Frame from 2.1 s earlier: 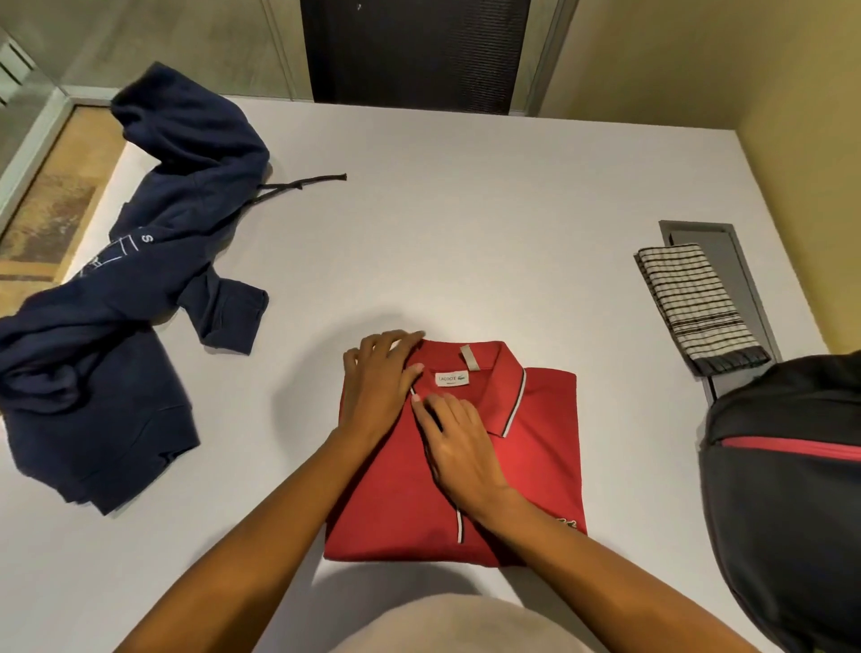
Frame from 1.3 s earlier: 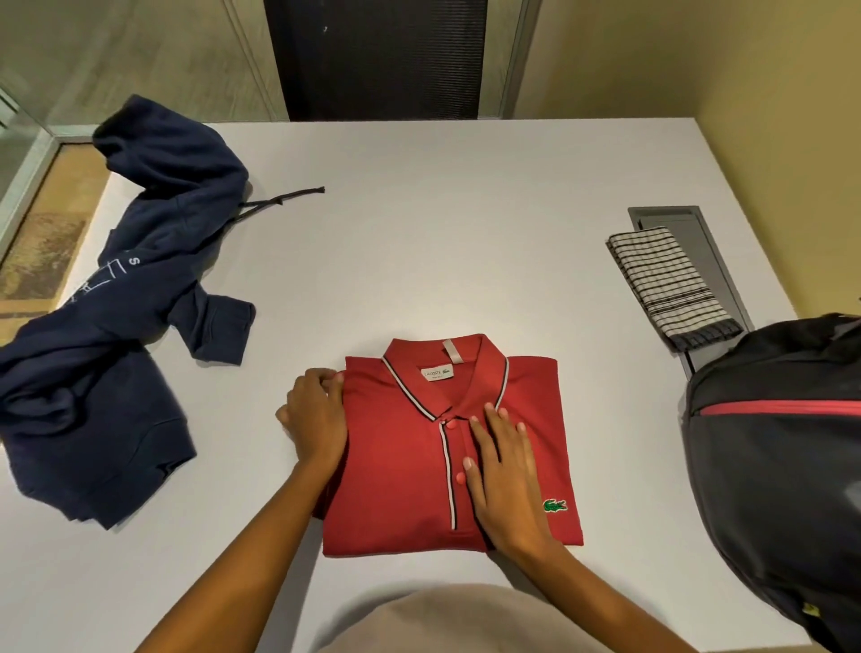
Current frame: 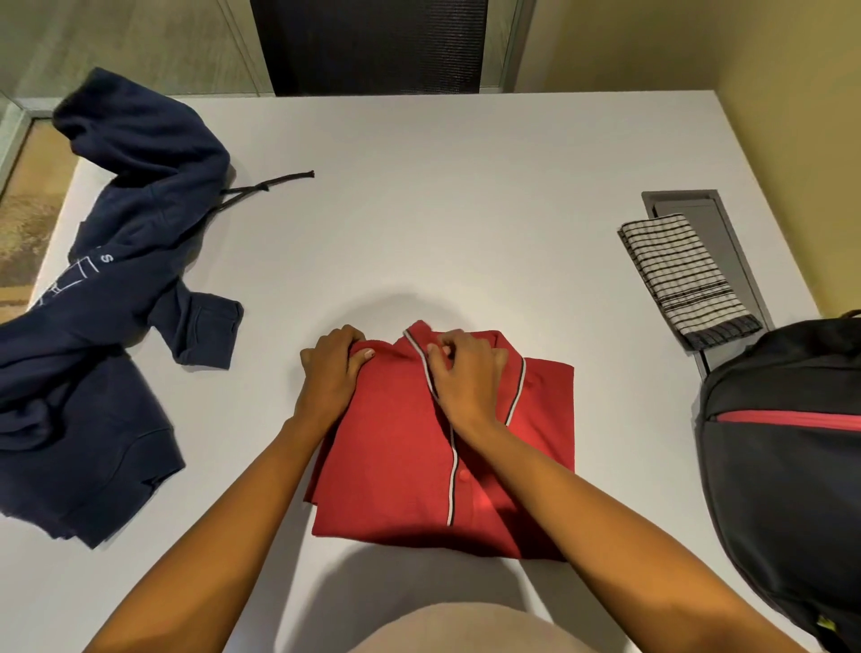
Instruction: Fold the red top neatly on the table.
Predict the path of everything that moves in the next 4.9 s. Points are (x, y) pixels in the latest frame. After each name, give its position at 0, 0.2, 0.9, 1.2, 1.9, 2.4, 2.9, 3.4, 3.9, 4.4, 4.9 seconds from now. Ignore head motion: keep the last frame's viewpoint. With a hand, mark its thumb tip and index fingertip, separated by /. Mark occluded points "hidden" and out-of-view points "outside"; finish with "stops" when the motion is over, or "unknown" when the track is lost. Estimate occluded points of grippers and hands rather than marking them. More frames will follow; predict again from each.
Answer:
red polo shirt: (448, 444) (449, 442) (452, 445) (448, 433) (456, 429) (466, 428) (448, 420) (421, 437) (405, 445) (413, 445) (411, 440)
left hand: (366, 346)/(364, 348) (364, 346)/(360, 342) (417, 408)/(407, 364) (419, 404)/(398, 365) (473, 373)/(491, 346) (519, 328)/(538, 329) (427, 308)/(446, 300) (305, 427)/(345, 420) (422, 406)/(430, 365) (443, 423)/(439, 374) (483, 481)/(482, 427)
right hand: (434, 345)/(435, 348) (437, 353)/(442, 348) (507, 464)/(524, 419) (515, 421)/(521, 380) (543, 465)/(594, 432) (578, 440)/(586, 426) (535, 436)/(539, 413) (438, 551)/(428, 542) (434, 468)/(444, 412) (493, 510)/(500, 469) (521, 476)/(514, 478)

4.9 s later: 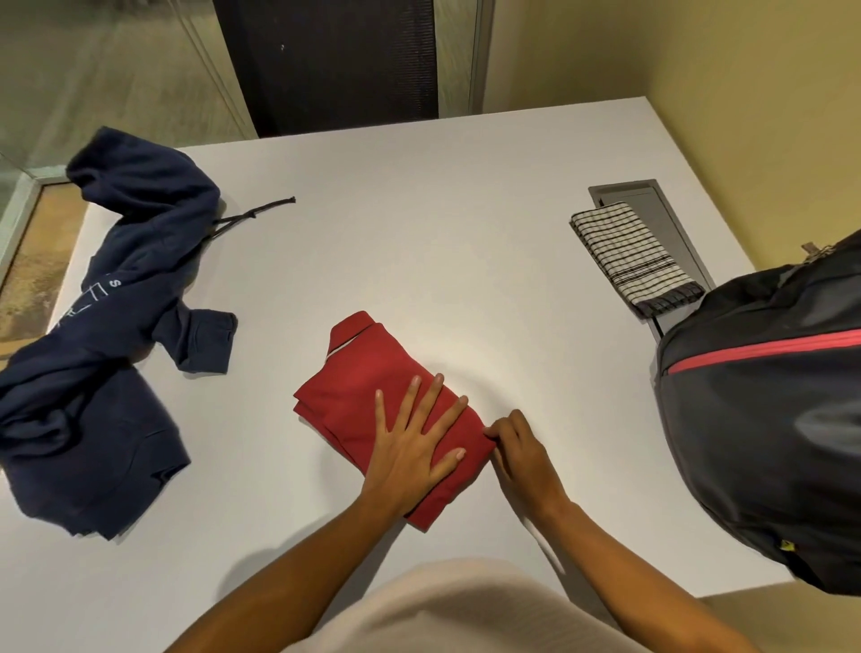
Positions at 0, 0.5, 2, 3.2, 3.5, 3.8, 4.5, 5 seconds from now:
red polo shirt: (394, 419) (393, 420) (407, 427) (409, 381) stops
black and white checked cloth: (635, 260) (635, 260) (635, 260) (631, 253) (605, 262) (538, 300) (525, 310) (462, 320)
left hand: (460, 446)/(456, 399) (431, 468)/(424, 413) (390, 380)/(391, 345) (409, 341)/(398, 305) (408, 338)/(397, 304) (407, 340)/(395, 306) (390, 390)/(387, 341) (394, 288)/(407, 266)
right hand: (496, 440)/(489, 442) (433, 432)/(423, 394) (413, 477)/(410, 476) (616, 290)/(632, 261) (597, 306)/(606, 274) (543, 332)/(542, 319) (563, 306)/(570, 298) (479, 286)/(486, 273)

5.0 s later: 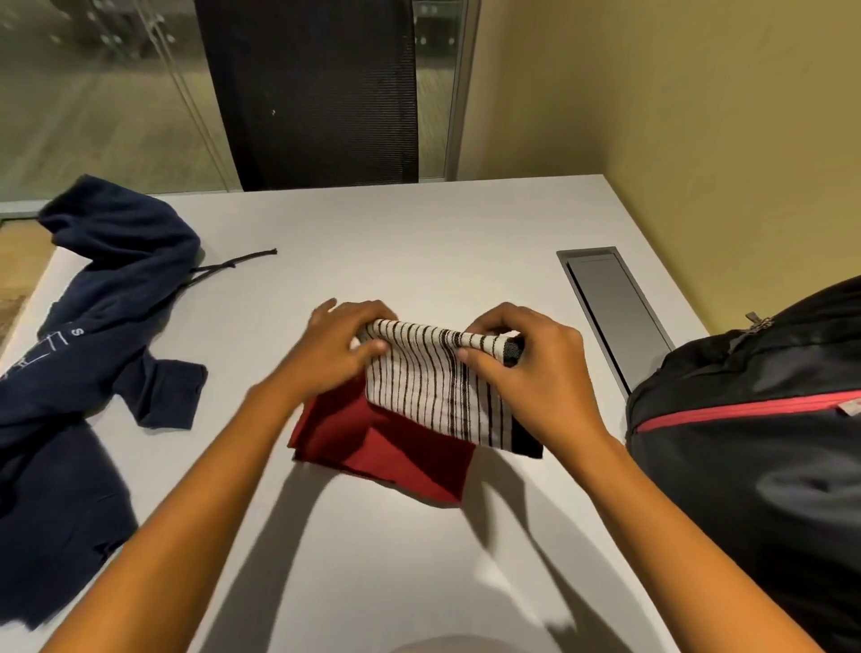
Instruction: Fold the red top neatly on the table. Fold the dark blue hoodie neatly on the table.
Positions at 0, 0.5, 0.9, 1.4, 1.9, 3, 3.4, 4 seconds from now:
red polo shirt: (381, 438) (381, 438) (387, 441) (396, 421) (414, 378) (559, 317) (560, 327) (560, 327)
black and white checked cloth: (447, 384) (394, 405) (388, 413) (394, 402) (414, 359) (572, 304) (570, 312) (570, 312)
left hand: (377, 345)/(392, 325) (349, 357)/(349, 348) (335, 364)/(334, 354) (310, 367)/(310, 348) (315, 433)/(293, 413) (314, 436)/(297, 415) (229, 497)/(227, 463) (149, 564)/(88, 543)
right hand: (463, 350)/(470, 338) (450, 389)/(454, 378) (456, 389)/(447, 383) (379, 452)/(352, 420) (388, 401)/(369, 367) (513, 331)/(521, 297) (388, 461)/(381, 429) (343, 529)/(331, 493)

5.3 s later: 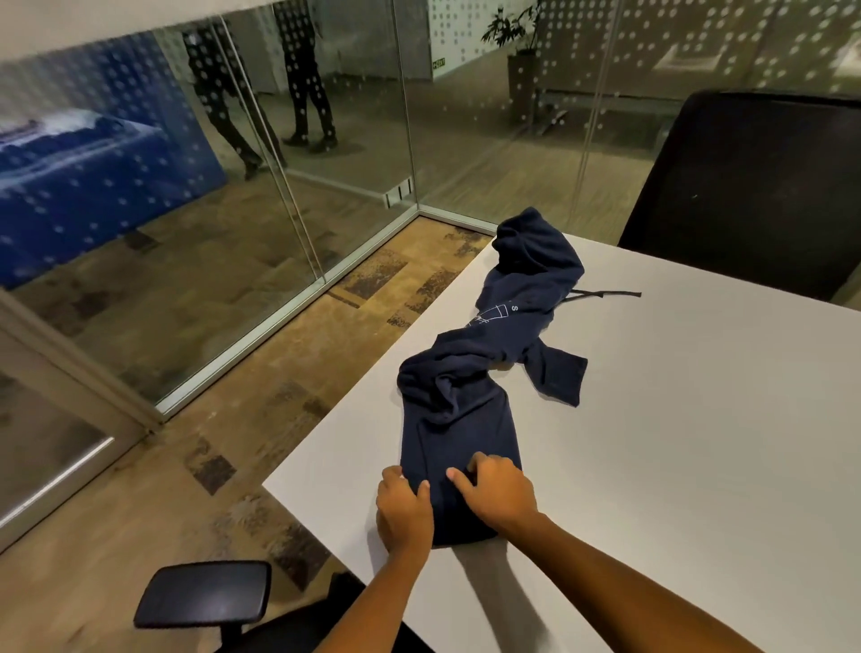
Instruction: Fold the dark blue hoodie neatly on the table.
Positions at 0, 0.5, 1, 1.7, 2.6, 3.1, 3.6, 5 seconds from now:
dark blue hoodie: (484, 361) (482, 359) (480, 363) (490, 380) (512, 420) (525, 431) (524, 436) (620, 470)
left hand: (425, 484)/(405, 476) (430, 484)/(413, 484) (386, 475)/(387, 496) (410, 496)/(381, 481) (390, 500)/(386, 491) (484, 421)/(469, 395) (476, 423)/(468, 399) (615, 479)/(630, 481)
right hand: (448, 468)/(471, 476) (455, 485)/(460, 482) (554, 442)/(561, 450) (607, 531)/(598, 532) (647, 500)/(642, 507) (586, 461)/(590, 431) (595, 455)/(598, 431) outside/(850, 495)

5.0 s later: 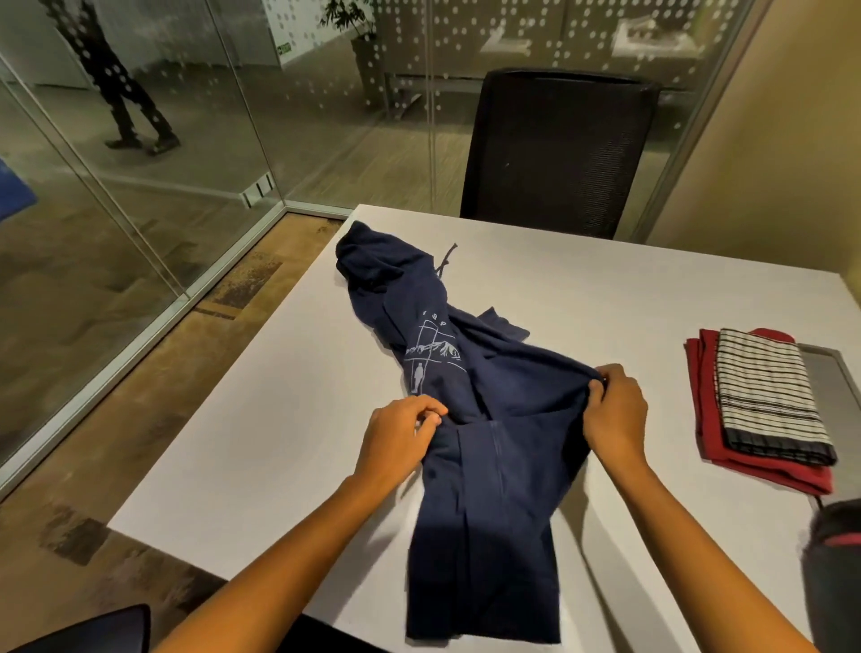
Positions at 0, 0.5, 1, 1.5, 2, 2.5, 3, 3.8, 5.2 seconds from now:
dark blue hoodie: (478, 411) (484, 399) (481, 391) (437, 379) (364, 443) (367, 451) (407, 427) (453, 397) (460, 444)
left hand: (434, 414)/(446, 412) (450, 325)/(442, 317) (480, 337)/(490, 338) (354, 306)/(374, 298) (207, 467)/(234, 453) (335, 376)/(336, 368) (392, 365)/(385, 362) (391, 402)/(413, 357) (419, 333)/(409, 316)
right hand: (602, 381)/(593, 378) (554, 394)/(545, 394) (519, 382)/(515, 385) (456, 409)/(446, 407) (485, 471)/(474, 480) (464, 478)/(470, 477) (527, 398)/(521, 402) (547, 497)/(542, 457) (565, 407)/(571, 388)

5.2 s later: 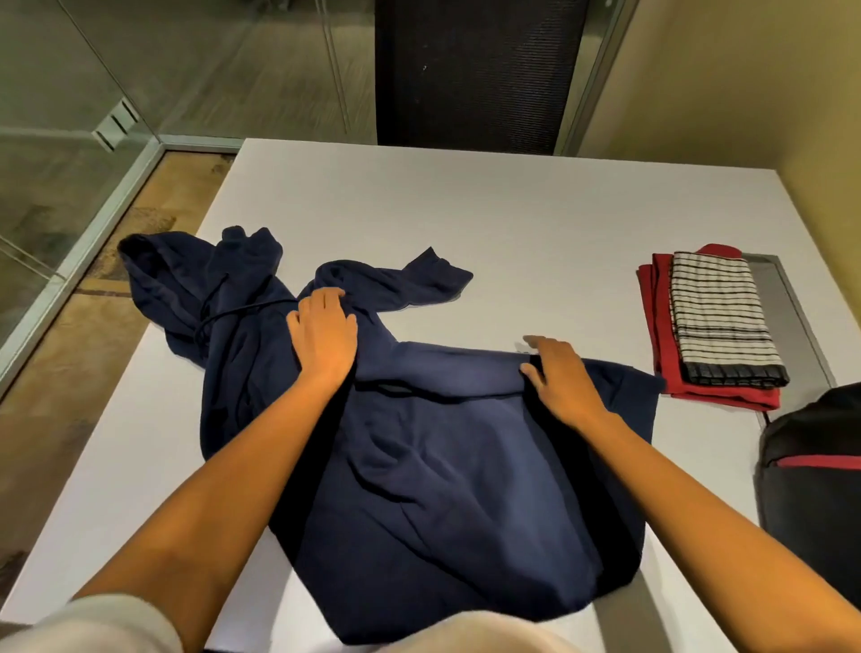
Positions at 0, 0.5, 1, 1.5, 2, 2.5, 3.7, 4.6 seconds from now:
dark blue hoodie: (417, 431) (421, 395) (427, 380) (413, 341) (404, 309) (413, 305) (411, 301) (381, 354)
left hand: (348, 310)/(333, 290) (348, 216)/(351, 223) (396, 279)/(377, 260) (363, 247)/(343, 226) (347, 227)/(323, 217) (367, 246)/(343, 226) (259, 311)/(252, 325) (227, 528)/(227, 553)
right hand: (526, 369)/(529, 344) (527, 319)/(526, 324) (498, 344)/(502, 316) (467, 291)/(463, 265) (462, 249)/(474, 234) (490, 257)/(500, 235) (463, 458)/(476, 430) (535, 421)/(529, 401)

